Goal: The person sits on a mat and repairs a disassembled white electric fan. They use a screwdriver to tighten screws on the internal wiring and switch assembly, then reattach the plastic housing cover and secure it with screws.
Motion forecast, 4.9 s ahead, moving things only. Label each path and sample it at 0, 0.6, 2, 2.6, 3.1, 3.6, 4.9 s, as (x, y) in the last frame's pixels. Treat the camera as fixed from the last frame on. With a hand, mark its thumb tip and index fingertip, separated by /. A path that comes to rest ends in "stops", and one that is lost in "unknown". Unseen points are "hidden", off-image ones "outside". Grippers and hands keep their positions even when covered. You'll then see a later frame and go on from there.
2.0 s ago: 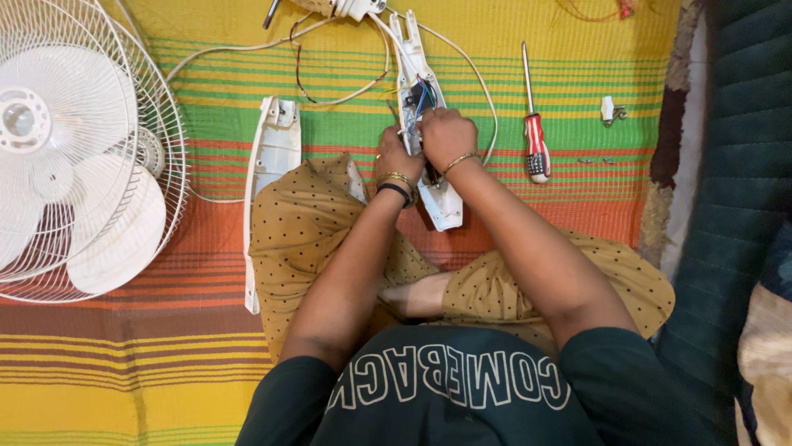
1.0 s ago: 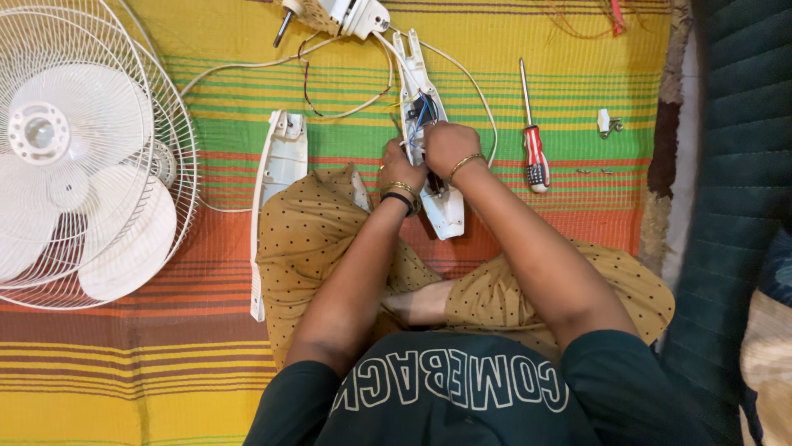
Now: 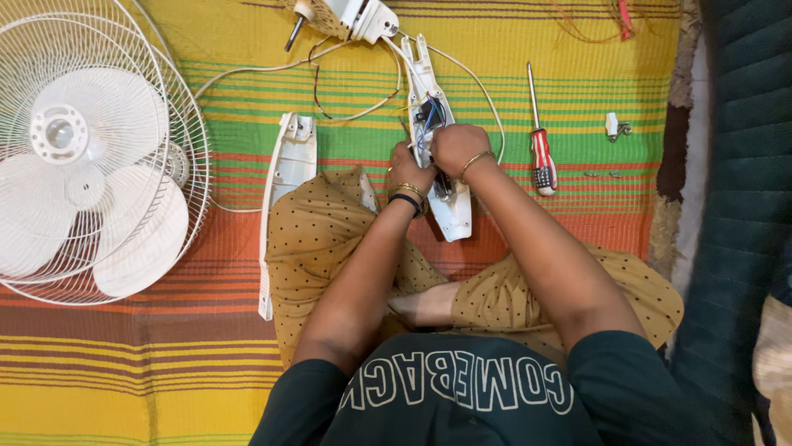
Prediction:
red and white handled screwdriver: (538, 134) (540, 134) (495, 110) (490, 108) (489, 106) (472, 106) (469, 100)
white fan housing with wiring and switches: (431, 131) (439, 141) (440, 133) (438, 131) (440, 129) (446, 136) (444, 134)
left hand: (438, 162)/(410, 145) (435, 162)/(407, 138) (426, 153)/(446, 132) (425, 150)/(447, 130) (430, 145)/(444, 128) (423, 136)/(444, 113) (449, 128)/(446, 120)
right hand: (437, 145)/(443, 146) (529, 184)/(549, 182) (511, 94)/(534, 78) (503, 94)/(528, 81) (501, 76)/(544, 76) (460, 104)/(506, 83) (479, 115)/(477, 72)

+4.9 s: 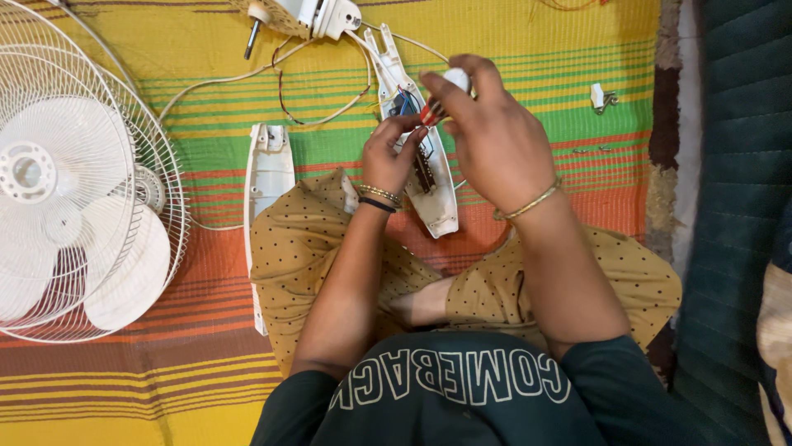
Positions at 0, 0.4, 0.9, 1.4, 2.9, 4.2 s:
red and white handled screwdriver: (432, 113) (432, 118) (433, 119) (432, 124) (417, 123) (420, 129)
right hand: (445, 127)/(436, 83) (431, 131)/(454, 76) (422, 129)/(452, 66) (426, 108)/(469, 76) (422, 119)/(439, 88) (415, 106)/(462, 100)

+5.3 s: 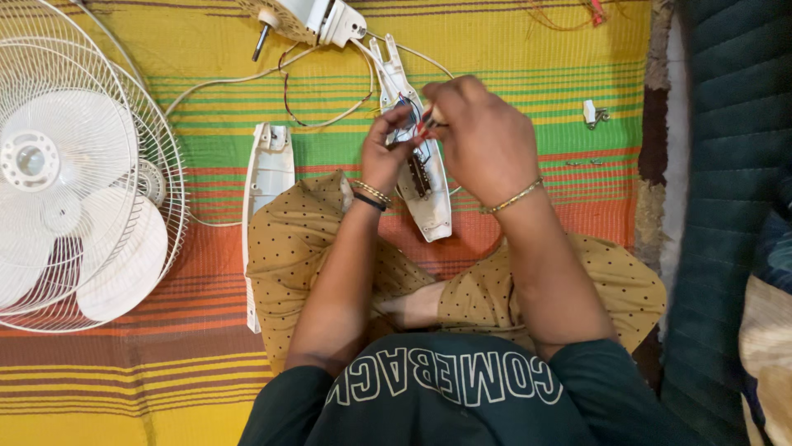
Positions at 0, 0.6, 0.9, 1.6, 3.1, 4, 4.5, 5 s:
red and white handled screwdriver: (424, 128) (440, 127) (432, 127) (509, 105) (473, 106) stops
white fan housing with wiring and switches: (415, 144) (412, 134) (408, 133) (396, 143) (392, 136) (406, 138) stops
white power cord: (439, 68) (439, 68) (439, 68) (439, 68) (439, 68) (446, 109) (446, 169) (445, 155)
left hand: (415, 134)/(406, 113) (392, 136)/(374, 121) (391, 130)/(382, 118) (385, 169)/(367, 143) (354, 102)/(351, 104) (362, 129)/(365, 114) (382, 143)/(371, 126) (384, 140)/(378, 131)
right hand: (434, 124)/(432, 88) (436, 114)/(463, 53) (437, 114)/(445, 86) (563, 62)/(572, 87) (419, 148)/(425, 142) (426, 148)/(424, 141) (436, 214)/(434, 218) (454, 190)/(451, 199)

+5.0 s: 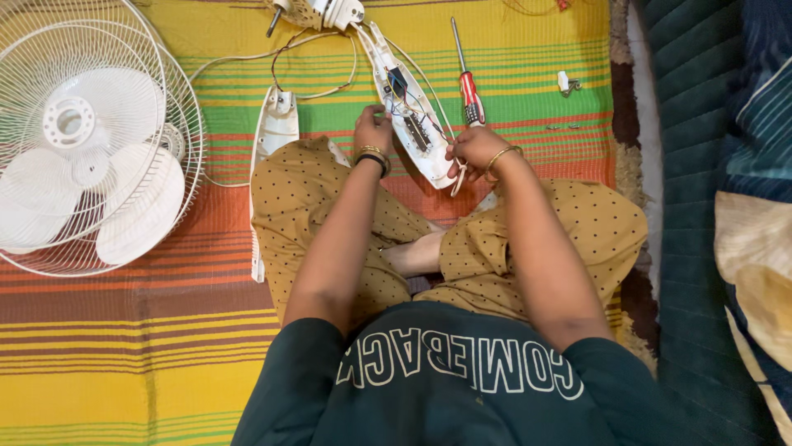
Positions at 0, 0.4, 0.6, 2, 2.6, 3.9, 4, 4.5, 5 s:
white power cord: (441, 105) (443, 104) (444, 106) (438, 92) (429, 61) stops
left hand: (387, 116)/(382, 110) (401, 119)/(394, 119) (404, 123)/(395, 122) (425, 180)/(405, 172) (387, 109)/(377, 105) (394, 119)/(386, 113) (393, 116)/(385, 111) (407, 96)/(380, 94) (404, 105)/(380, 87)
right hand: (452, 149)/(449, 160) (434, 159)/(438, 160) (428, 161)/(427, 163) (436, 158)/(441, 153) (425, 105)/(433, 97) (411, 117)/(412, 98) (411, 109)/(411, 89) (420, 93)/(428, 95) (413, 105)/(419, 104)

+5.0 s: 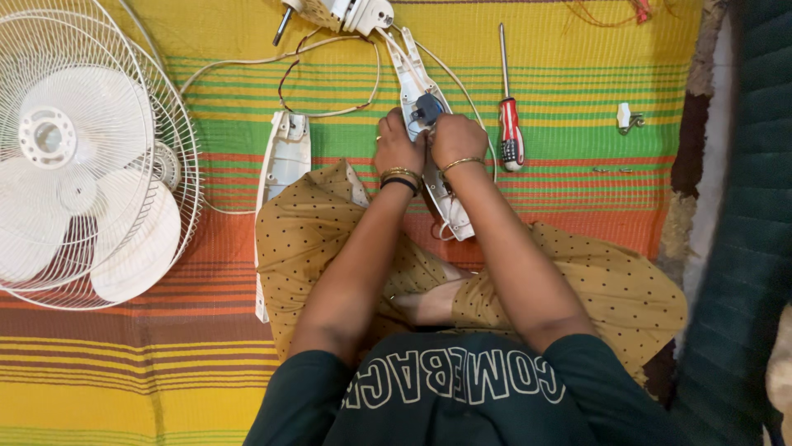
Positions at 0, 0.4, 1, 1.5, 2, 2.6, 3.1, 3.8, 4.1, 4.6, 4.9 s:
white fan housing with wiring and switches: (431, 134) (441, 139) (439, 133) (430, 151) (420, 153) (432, 139) stops
white plastic housing cover: (282, 176) (282, 176) (282, 176) (282, 176) (272, 170) (272, 195) (231, 284) (204, 406) outside (683, 167) (623, 125)
left hand: (424, 134)/(398, 111) (429, 135)/(402, 112) (415, 127)/(399, 120) (333, 121)/(314, 101) (254, 248)/(267, 243) (269, 303)/(260, 272) (230, 326)/(213, 304) outside outside (340, 395)/(358, 340) (340, 80)/(346, 74)
right hand: (435, 135)/(442, 133) (460, 135)/(464, 133) (444, 183)/(440, 177) (439, 170)/(444, 148) (443, 178)/(453, 164) (460, 203)/(459, 194) (465, 231)/(463, 215) (310, 419)/(244, 428) outside (516, 243)/(594, 200) (595, 207)/(572, 154)

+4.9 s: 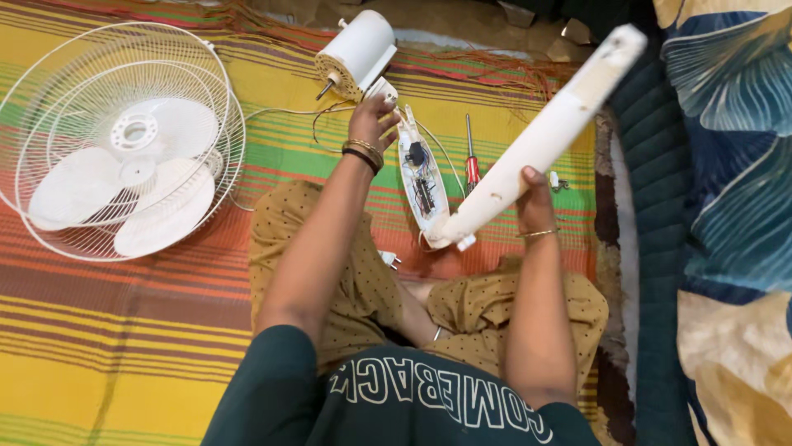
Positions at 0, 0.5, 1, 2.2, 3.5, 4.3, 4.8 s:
white plastic housing cover: (542, 140) (443, 173) (438, 178) (449, 159) (440, 162) (442, 160) (432, 172)
left hand: (379, 99)/(382, 102) (410, 176)/(405, 168) (413, 174)/(392, 168) (408, 171)/(408, 172) (416, 177)/(398, 176) (409, 171)/(401, 165) (405, 159)/(399, 158)
right hand: (528, 174)/(515, 157) (444, 173)/(451, 168) (440, 171)/(443, 173) (456, 158)/(450, 160) (453, 164)/(437, 163) (456, 158)/(440, 164) (438, 169)/(443, 154)

